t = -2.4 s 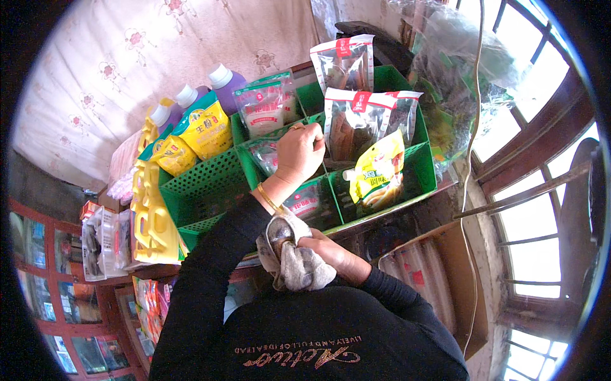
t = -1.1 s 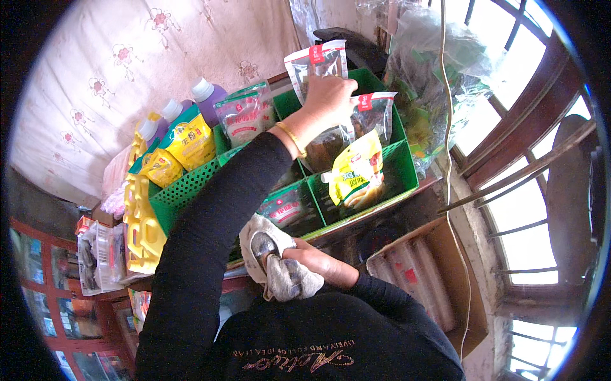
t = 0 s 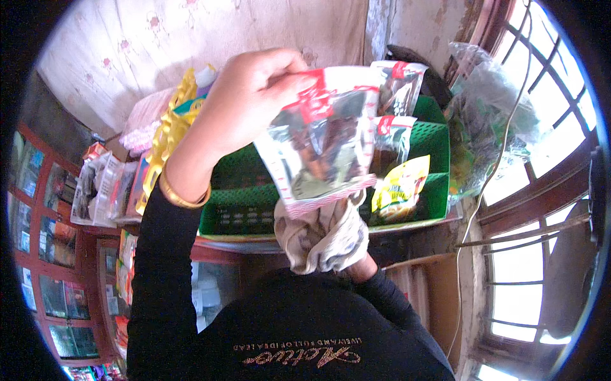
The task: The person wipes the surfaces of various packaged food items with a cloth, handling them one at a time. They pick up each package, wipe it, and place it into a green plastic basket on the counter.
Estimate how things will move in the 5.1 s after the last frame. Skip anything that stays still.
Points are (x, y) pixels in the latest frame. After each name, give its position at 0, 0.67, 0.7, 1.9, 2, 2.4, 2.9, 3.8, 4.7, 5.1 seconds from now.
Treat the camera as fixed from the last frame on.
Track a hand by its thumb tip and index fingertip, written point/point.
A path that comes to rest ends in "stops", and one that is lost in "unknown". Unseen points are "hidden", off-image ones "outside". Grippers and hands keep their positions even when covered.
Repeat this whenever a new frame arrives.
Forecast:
beige patterned cloth: (322, 233) (283, 246) (288, 241) (220, 210) (185, 247) (175, 233) (210, 284) (201, 276) (251, 277) (281, 264)
clear spice packet with red label: (320, 138) (212, 196) (206, 194) (169, 235) (155, 217) (200, 265) (160, 241) (176, 229) (210, 179) (350, 130)
left hand: (309, 80)/(301, 87) (224, 224)/(226, 211) (217, 223)/(222, 212) (171, 245)/(182, 226) (177, 247)/(181, 225) (186, 254)/(200, 239) (159, 253)/(174, 236) (192, 239)/(199, 224) (186, 192)/(192, 175) (316, 117)/(321, 108)
right hand: (315, 225)/(309, 206) (294, 215)/(276, 220) (301, 211)/(282, 214) (229, 229)/(214, 196) (215, 252)/(185, 230) (200, 245)/(177, 225) (246, 281)/(210, 270) (223, 291)/(200, 269) (247, 273)/(234, 246) (283, 264)/(273, 240)

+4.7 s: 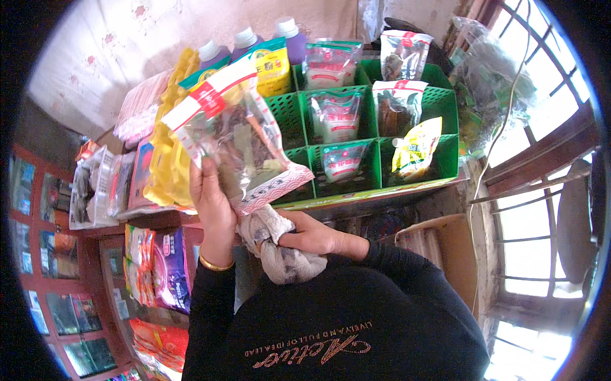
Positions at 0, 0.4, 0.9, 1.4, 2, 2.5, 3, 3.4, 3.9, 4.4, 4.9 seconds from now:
beige patterned cloth: (282, 248) (310, 230) (339, 219) (342, 213) (332, 221) (324, 231) (318, 247) (325, 229) (323, 235) (250, 173) (211, 270)
clear spice packet with red label: (239, 141) (381, 88) (436, 90) (429, 108) stops
yellow spouted seasoning pouch: (416, 150) (416, 150) (416, 150) (416, 150) (416, 150) (419, 153) (422, 158) (374, 92) (237, 175) (170, 210) (156, 218)
left hand: (207, 160)/(211, 144) (345, 78)/(348, 70) (411, 80)/(412, 75) (410, 108)/(409, 102) (411, 105)/(404, 96) (400, 164)/(396, 154) (403, 163)/(405, 155) (328, 97)/(331, 81) (230, 195)/(241, 177) (183, 231)/(188, 206) (171, 234)/(186, 214)
right hand: (277, 243)/(260, 217) (313, 229)/(300, 206) (340, 216)/(331, 193) (345, 213)/(335, 190) (337, 217)/(327, 194) (325, 224)/(312, 203) (320, 236)/(310, 222) (331, 225)/(320, 208) (319, 197)/(306, 190) (259, 202)/(250, 156) (246, 264)/(211, 266)

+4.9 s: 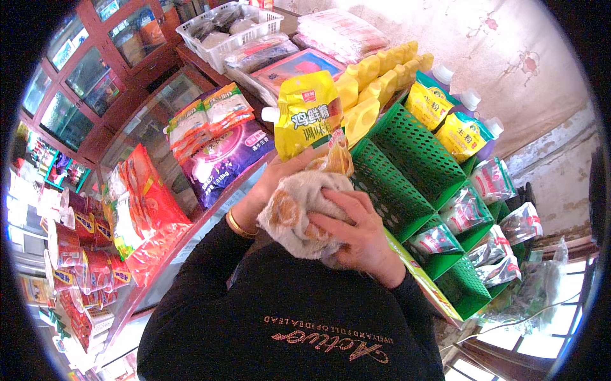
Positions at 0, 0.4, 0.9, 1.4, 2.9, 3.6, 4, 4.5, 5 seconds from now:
beige patterned cloth: (304, 211) (368, 142) (303, 184) (357, 207) (302, 196) (315, 240) (374, 247) (428, 297) (388, 289)
yellow spouted seasoning pouch: (310, 124) (321, 190) (318, 138) (280, 147) (256, 212) (254, 196) (356, 136) (491, 215) (492, 282)
left hand: (304, 148)/(325, 149) (315, 214)/(330, 201) (314, 195)/(327, 166) (244, 160)/(266, 144) (253, 196)/(282, 179) (251, 170)/(289, 168) (333, 115)/(341, 107) (472, 186)/(479, 170) (492, 267)/(494, 264)
right hand: (331, 237)/(316, 213) (387, 164)/(385, 132) (338, 215)/(318, 180) (388, 225)/(374, 191) (321, 218)/(316, 176) (329, 260)/(324, 223) (389, 248)/(372, 233) (437, 288)/(436, 276) (396, 287)/(393, 283)

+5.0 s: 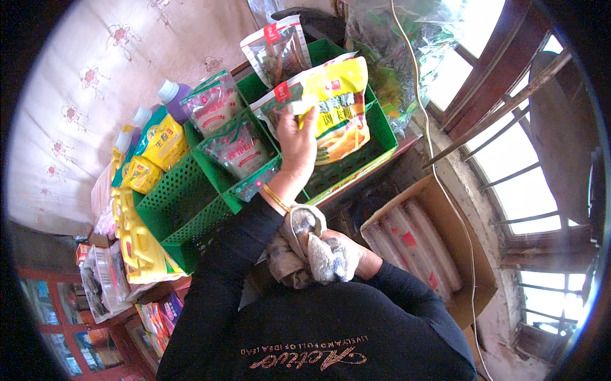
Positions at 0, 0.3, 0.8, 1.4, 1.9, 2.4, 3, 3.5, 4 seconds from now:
beige patterned cloth: (310, 250) (313, 245) (314, 245) (318, 248) (291, 249) (213, 307) (162, 350) (184, 345) (186, 345)
yellow spouted seasoning pouch: (334, 112) (353, 115) (350, 130) (332, 129) (315, 146) stops
left hand: (313, 108)/(312, 104) (336, 116)/(333, 113) (332, 135)/(327, 127) (323, 143)/(314, 116) (245, 251)/(244, 249) (210, 317)/(198, 303) (207, 339)/(207, 331) (224, 353)/(227, 348) (218, 352)/(218, 347)
right hand: (314, 237)/(305, 242) (319, 230)/(309, 235) (319, 234)/(310, 235) (327, 235)/(315, 234) (302, 249)/(290, 242) (220, 289)/(221, 291) (171, 341)/(152, 339) (198, 339)/(184, 347) (199, 341)/(186, 348)

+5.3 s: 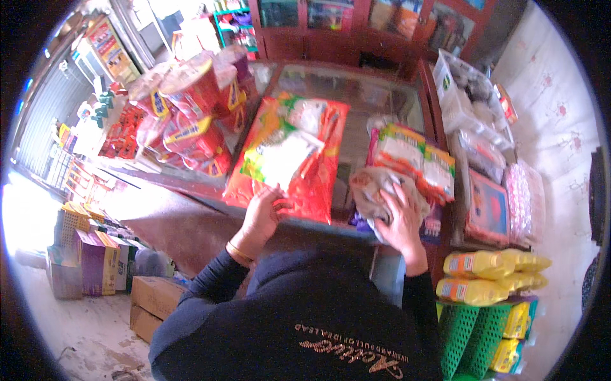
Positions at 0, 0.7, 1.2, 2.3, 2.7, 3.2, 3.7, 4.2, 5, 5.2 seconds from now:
yellow, green and white starch packet: (281, 160) (278, 154) (275, 155) (403, 252) (470, 323) (490, 329) (487, 325) (489, 328) (493, 326) (493, 326)
left hand: (276, 186)/(281, 192) (284, 178)/(290, 181) (278, 175)/(283, 176) (352, 257)/(358, 257) (394, 274)/(397, 275) (388, 268)/(390, 271) (377, 263)/(378, 265) (377, 265)/(376, 263) (272, 130)/(265, 124) (269, 131)/(256, 123)
right hand: (379, 221)/(385, 192) (388, 217)/(392, 191) (384, 218)/(394, 190) (407, 266)/(416, 241) (455, 334)/(475, 325) (485, 336)/(487, 336) (483, 334)/(487, 334) (477, 347)/(477, 352) (481, 318)/(477, 321) (470, 304)/(474, 300)

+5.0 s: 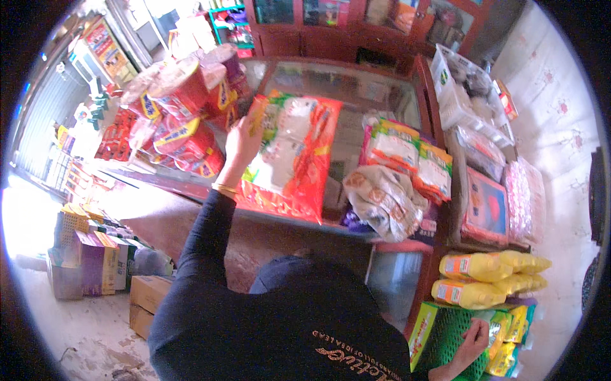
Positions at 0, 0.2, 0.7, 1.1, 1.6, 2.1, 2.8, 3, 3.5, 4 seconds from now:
yellow, green and white starch packet: (289, 117) (289, 117) (284, 115) (284, 116) (283, 102) (387, 180) (425, 280) (432, 287) (483, 373) (473, 352)
left hand: (263, 129)/(256, 123) (260, 130)/(247, 122) (261, 133)/(248, 133) (261, 127)/(249, 125) (264, 101)/(256, 100) (357, 160)/(355, 151) (426, 269)/(436, 264) (427, 272)/(444, 261) (377, 252)/(384, 250) (378, 256)/(384, 254)
right hand: (477, 321)/(473, 323) (465, 306)/(469, 302) (450, 291)/(449, 289) (445, 291)/(445, 288) (444, 287)/(443, 284) (424, 281)/(435, 266) (412, 289)/(416, 279) (424, 297)/(426, 290) outside/(471, 377) (466, 365)/(460, 366)

